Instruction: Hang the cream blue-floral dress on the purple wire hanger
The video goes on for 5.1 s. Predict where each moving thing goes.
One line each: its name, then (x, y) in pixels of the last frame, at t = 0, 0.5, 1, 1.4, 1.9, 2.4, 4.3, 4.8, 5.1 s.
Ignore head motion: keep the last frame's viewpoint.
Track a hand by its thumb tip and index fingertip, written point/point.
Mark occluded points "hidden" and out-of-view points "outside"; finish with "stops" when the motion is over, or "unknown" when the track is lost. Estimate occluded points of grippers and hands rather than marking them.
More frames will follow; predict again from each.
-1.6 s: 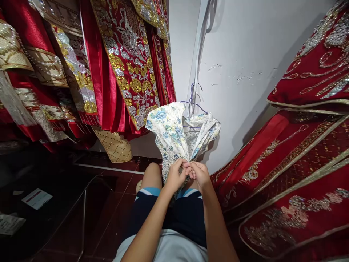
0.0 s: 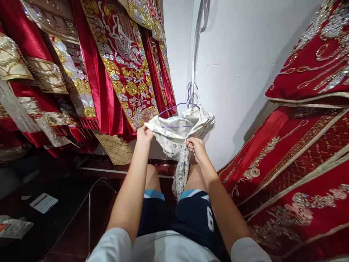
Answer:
cream blue-floral dress: (181, 142) (193, 165) (178, 186) (178, 167) (176, 158) (178, 155) (190, 143) (136, 180) (164, 162)
purple wire hanger: (183, 115) (183, 115) (183, 115) (183, 115) (183, 115) (193, 115) (174, 105) (179, 109) (182, 111)
left hand: (146, 123)/(147, 120) (171, 149)/(172, 151) (182, 155)/(184, 154) (163, 161)/(163, 165) (151, 135)/(150, 138) (164, 118)/(167, 114) (160, 115)/(159, 120) unknown
right hand: (188, 140)/(188, 144) (214, 160)/(211, 165) (177, 171)/(176, 167) (197, 132)/(195, 127) (199, 128)/(202, 131) (200, 129)/(202, 131) (218, 98)/(212, 96) (191, 134)/(189, 142) (225, 129)/(221, 132)

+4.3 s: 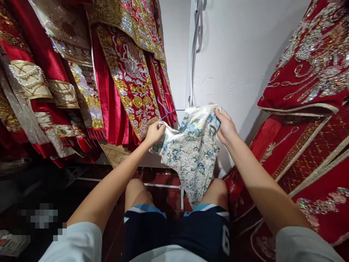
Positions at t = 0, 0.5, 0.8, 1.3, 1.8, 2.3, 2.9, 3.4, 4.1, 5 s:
cream blue-floral dress: (192, 151) (141, 188) (167, 169) (187, 158) (185, 152) (184, 150) (190, 149) (187, 159) (187, 156) (180, 154)
purple wire hanger: (176, 116) (180, 120) (183, 121) (188, 125) stops
right hand: (215, 108)/(210, 107) (192, 142)/(191, 149) (224, 136)/(220, 140) (227, 126)/(225, 130) (190, 163)/(186, 172) (189, 168)/(191, 175) (195, 119)/(197, 120) (194, 126)/(194, 131) (200, 154)/(202, 161) (187, 155)/(189, 162)

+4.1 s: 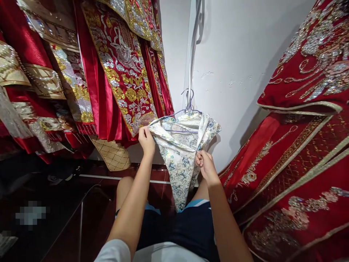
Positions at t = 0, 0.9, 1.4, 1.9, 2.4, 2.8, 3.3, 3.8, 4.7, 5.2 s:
cream blue-floral dress: (183, 153) (176, 151) (191, 163) (183, 182) (179, 171) (174, 167) (177, 158) (184, 159) (188, 160) (182, 151)
purple wire hanger: (184, 121) (184, 121) (184, 121) (184, 121) (184, 121) (184, 121) (195, 124) (197, 122) (193, 120) (195, 118)
left hand: (147, 127)/(150, 130) (152, 123)/(155, 122) (167, 150)/(170, 152) (186, 153)/(187, 149) (165, 169)/(153, 172) (151, 142)/(151, 147) (167, 119)/(172, 117) (169, 118)/(170, 122) (160, 116)/(162, 118) (151, 122)/(151, 119)
right hand: (196, 151)/(198, 158) (184, 152)/(185, 159) (190, 167)/(193, 176) (185, 161)/(181, 161) (197, 136)/(193, 130) (198, 134)/(200, 137) (200, 137)/(202, 141) (220, 132)/(229, 123) (228, 120)/(227, 128) unknown

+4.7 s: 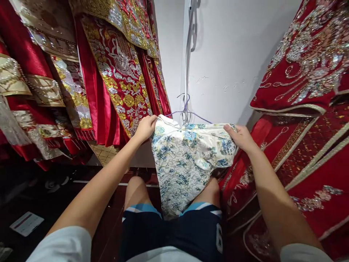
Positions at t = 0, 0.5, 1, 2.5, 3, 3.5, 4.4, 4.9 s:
cream blue-floral dress: (187, 162) (181, 153) (176, 142) hidden hidden (174, 162) (176, 159) (182, 157)
left hand: (157, 119)/(160, 121) (149, 125)/(149, 122) (148, 129)/(156, 127) unknown

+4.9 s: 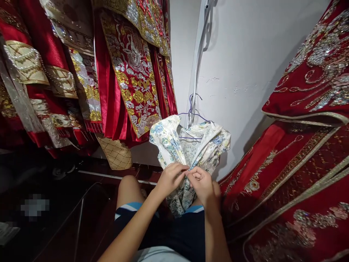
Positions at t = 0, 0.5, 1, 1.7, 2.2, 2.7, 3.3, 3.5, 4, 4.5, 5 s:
cream blue-floral dress: (185, 158) (185, 155) (184, 156) (187, 160) (183, 157) (189, 152) (187, 160) (177, 165) (166, 187) (177, 172) (178, 174)
left hand: (186, 172)/(189, 170) (188, 170)/(188, 173) (186, 142)/(184, 146) (188, 125)/(188, 126) (190, 136)/(190, 139) (175, 128)/(164, 118) (162, 122)/(162, 127) (161, 129)/(162, 131) (174, 154)/(178, 151) (171, 165)/(169, 169) (154, 153)/(152, 156)
right hand: (186, 171)/(190, 178) (189, 168)/(191, 168) (183, 176)/(185, 180) (192, 129)/(190, 123) (194, 124)/(194, 127) (232, 113)/(230, 120) (229, 145)/(227, 148) unknown

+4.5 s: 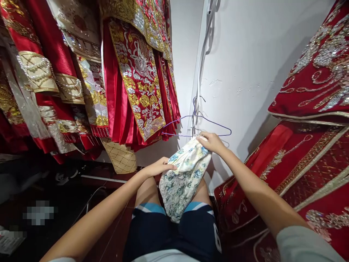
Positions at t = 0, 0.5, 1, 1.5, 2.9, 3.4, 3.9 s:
cream blue-floral dress: (184, 175) (185, 177) (190, 170) (185, 165) (196, 152) (156, 190) (196, 168)
purple wire hanger: (195, 126) (195, 126) (203, 130) (199, 128) (193, 112) (202, 126) (208, 136)
left hand: (179, 168)/(176, 172) (161, 155)/(158, 158) (167, 129)/(172, 131) (169, 126)/(173, 126) (169, 122)/(168, 125) unknown
right hand: (197, 140)/(199, 142) (204, 137)/(207, 144) (208, 140)/(215, 148) (219, 143)/(228, 124) (237, 112)/(229, 113) (198, 156)/(193, 151) (247, 153)/(240, 151)

